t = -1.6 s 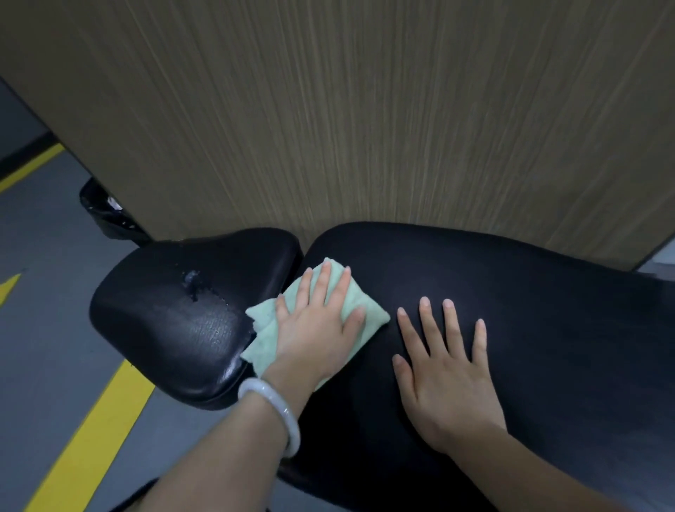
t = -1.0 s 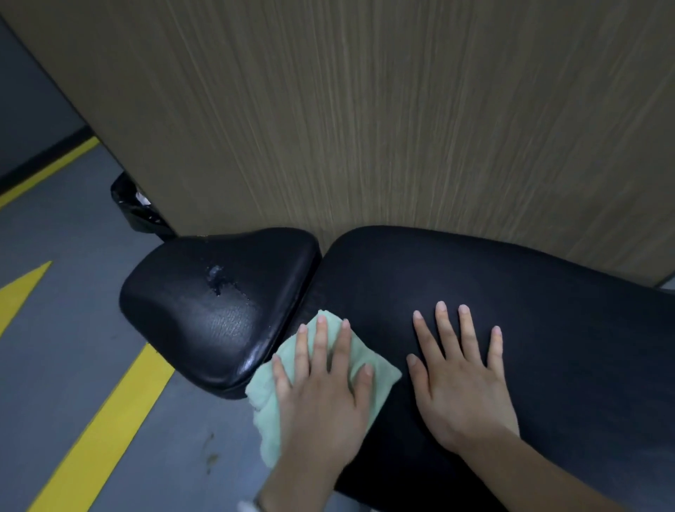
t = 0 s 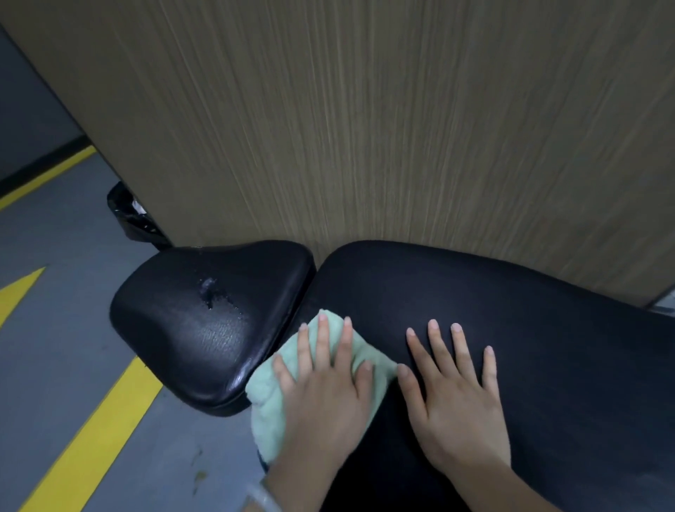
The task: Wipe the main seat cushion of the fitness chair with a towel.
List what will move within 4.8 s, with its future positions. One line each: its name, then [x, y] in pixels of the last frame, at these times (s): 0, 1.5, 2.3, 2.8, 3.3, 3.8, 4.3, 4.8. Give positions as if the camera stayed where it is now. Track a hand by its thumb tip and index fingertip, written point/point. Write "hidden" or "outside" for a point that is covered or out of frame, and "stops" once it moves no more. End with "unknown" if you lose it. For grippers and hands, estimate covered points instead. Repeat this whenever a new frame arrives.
light green towel: [315, 383] [358, 347] [443, 412] [422, 409] [415, 407] [421, 454] [429, 471] [400, 462]
left hand: [365, 367]/[347, 339] [389, 303]/[365, 283] [340, 364]/[333, 334] [327, 357]/[339, 322] [326, 353]/[340, 313] [322, 367]/[328, 340] [322, 385]/[329, 326] [324, 387]/[328, 345]
right hand: [404, 364]/[415, 341] [451, 347]/[443, 309] [409, 385]/[393, 339] [368, 386]/[370, 349] [365, 385]/[373, 348] [365, 424]/[374, 383] [375, 445]/[377, 397] [344, 441]/[361, 397]

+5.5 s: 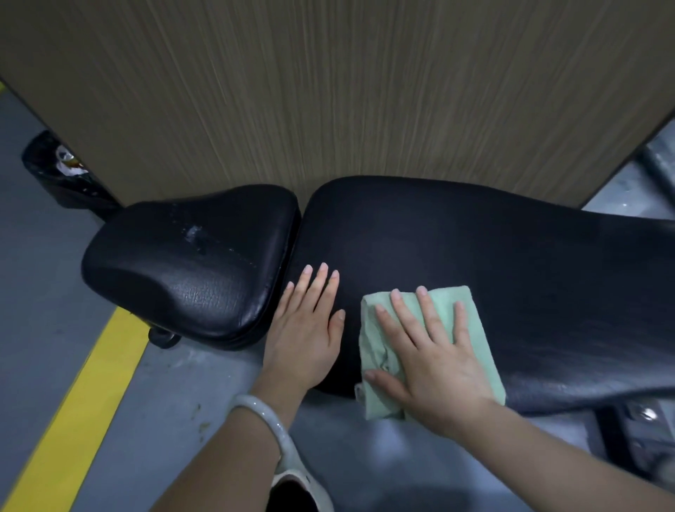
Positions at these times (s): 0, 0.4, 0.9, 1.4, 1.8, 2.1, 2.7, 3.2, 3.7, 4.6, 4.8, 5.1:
light green towel: [426, 354] [419, 374] [444, 376] [465, 383] [471, 379] [496, 376] [559, 371] [613, 362] [633, 363] [635, 367] [670, 369] outside
left hand: [337, 308]/[330, 276] [336, 307]/[331, 275] [335, 308]/[330, 275] [336, 309]/[330, 278] [343, 308]/[324, 281] [435, 321]/[420, 287] [502, 329]/[463, 273] [547, 331]/[514, 287] [559, 331]/[526, 289] stops
right hand: [368, 360]/[385, 310] [372, 345]/[402, 326] [438, 351]/[462, 336] [493, 360]/[558, 390] [497, 353]/[558, 375] [505, 352]/[564, 370] [581, 351]/[636, 362] [632, 343]/outside [659, 342]/outside [664, 346]/outside outside outside

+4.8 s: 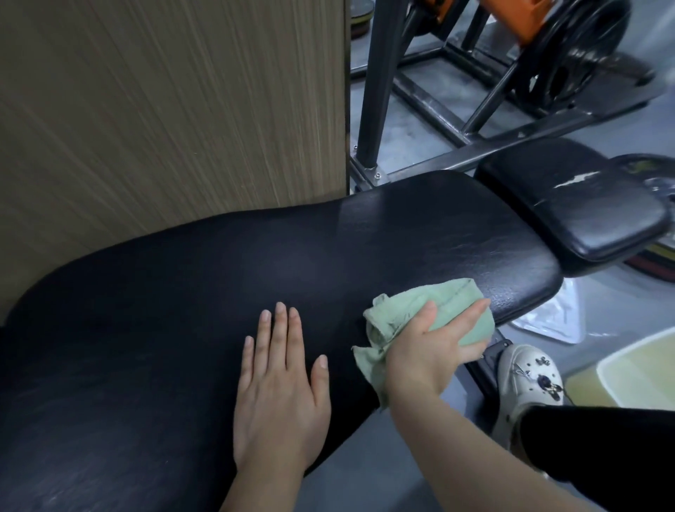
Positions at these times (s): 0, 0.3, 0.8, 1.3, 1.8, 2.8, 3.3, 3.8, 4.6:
light green towel: [422, 330] [458, 314] [490, 298] [496, 296] [518, 284] [507, 297] [512, 286] [439, 323] [376, 366]
left hand: [316, 350]/[288, 317] [316, 354]/[287, 317] [319, 348]/[288, 317] [374, 315]/[336, 294] [375, 318]/[336, 292] [371, 319]/[336, 291] [373, 316]/[338, 291] [363, 322]/[337, 287] [263, 371]/[255, 328]
right hand: [437, 300]/[487, 295] [474, 284]/[522, 280] [500, 269]/[542, 257] [503, 266]/[544, 251] [524, 251]/[545, 224] [492, 276]/[509, 246] [520, 254]/[539, 234] [434, 294]/[480, 277] [378, 331]/[424, 309]

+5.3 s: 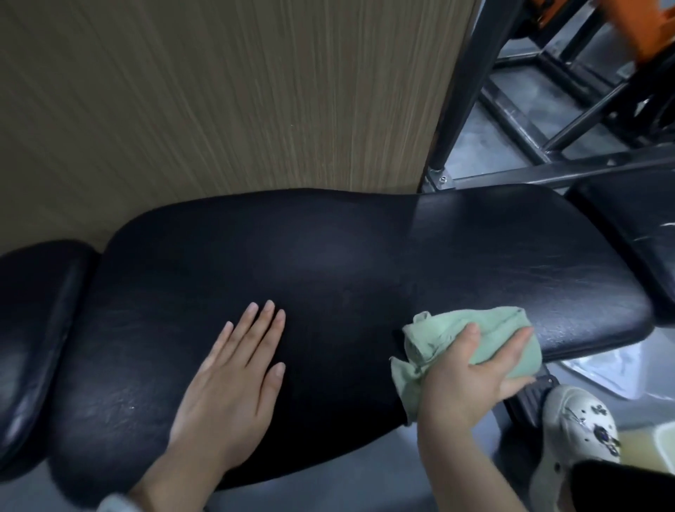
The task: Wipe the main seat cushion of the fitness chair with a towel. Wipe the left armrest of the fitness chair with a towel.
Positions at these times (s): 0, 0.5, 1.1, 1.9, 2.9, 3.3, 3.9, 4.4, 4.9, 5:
light green towel: [464, 355] [341, 415] [349, 409] [345, 403] [240, 403] [269, 407] [228, 443] [170, 446] [95, 423] [94, 431]
left hand: [277, 360]/[276, 315] [276, 357]/[274, 311] [272, 357]/[275, 306] [161, 387]/[168, 339] [133, 385]/[135, 336] [137, 387]/[135, 335] [107, 386]/[124, 339] [38, 390]/[45, 346] outside outside
right hand: [476, 321]/[533, 321] [346, 373]/[411, 369] [357, 381]/[416, 377] [332, 384]/[378, 349] [174, 432]/[186, 379] [202, 469]/[209, 397] [147, 457]/[198, 396] [100, 467]/[137, 401] [21, 430]/[65, 372] [29, 428]/[70, 380]

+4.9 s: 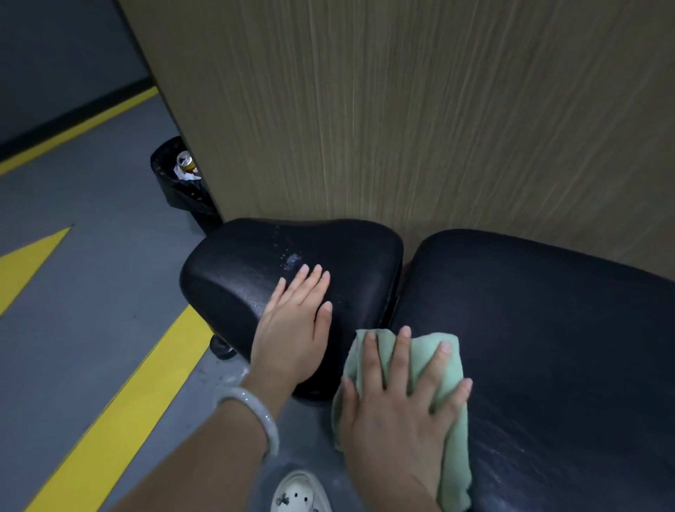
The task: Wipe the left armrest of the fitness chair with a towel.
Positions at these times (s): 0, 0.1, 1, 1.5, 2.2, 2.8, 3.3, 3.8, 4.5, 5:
light green towel: [405, 406] [412, 416] [428, 408] [453, 273] [470, 293] [455, 344] [436, 334] [435, 332] [395, 282] [393, 283]
left hand: [325, 298]/[324, 267] [324, 300]/[324, 267] [337, 314]/[329, 288] [361, 353]/[365, 308] [362, 349]/[364, 305] [358, 334]/[360, 302] [359, 327]/[355, 303] [470, 330]/[432, 300] [440, 275]/[415, 241] [430, 269]/[412, 244]
right hand: [356, 377]/[380, 342] [374, 382]/[387, 352] [393, 378]/[395, 350] [416, 249]/[406, 228] [433, 296]/[406, 267] [412, 369]/[380, 316] [404, 308]/[388, 267] [484, 269]/[459, 240] [483, 268]/[460, 236] [471, 273]/[460, 256]

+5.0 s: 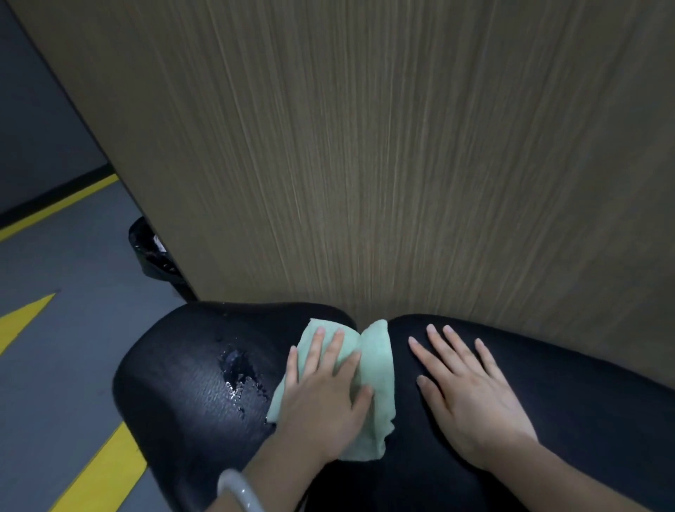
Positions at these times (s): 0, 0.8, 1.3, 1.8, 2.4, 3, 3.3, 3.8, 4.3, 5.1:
light green towel: [337, 389] [348, 382] [349, 387] [359, 351] [344, 387] [337, 395] [362, 349] [354, 367] [330, 420] [401, 365]
left hand: [374, 375]/[363, 336] [395, 362]/[393, 335] [393, 383]/[388, 351] [404, 339]/[397, 295] [392, 388]/[387, 351] [388, 405]/[385, 367] [406, 337]/[410, 297] [394, 363]/[380, 338] [380, 437]/[373, 384] [448, 382]/[462, 342]
right hand: [425, 374]/[418, 348] [429, 366]/[420, 348] [430, 365]/[421, 346] [430, 361]/[426, 343] [429, 364]/[426, 343] [429, 361]/[424, 346] [428, 358]/[422, 349] [429, 362]/[430, 343] [432, 372]/[433, 351] [486, 402]/[493, 381]

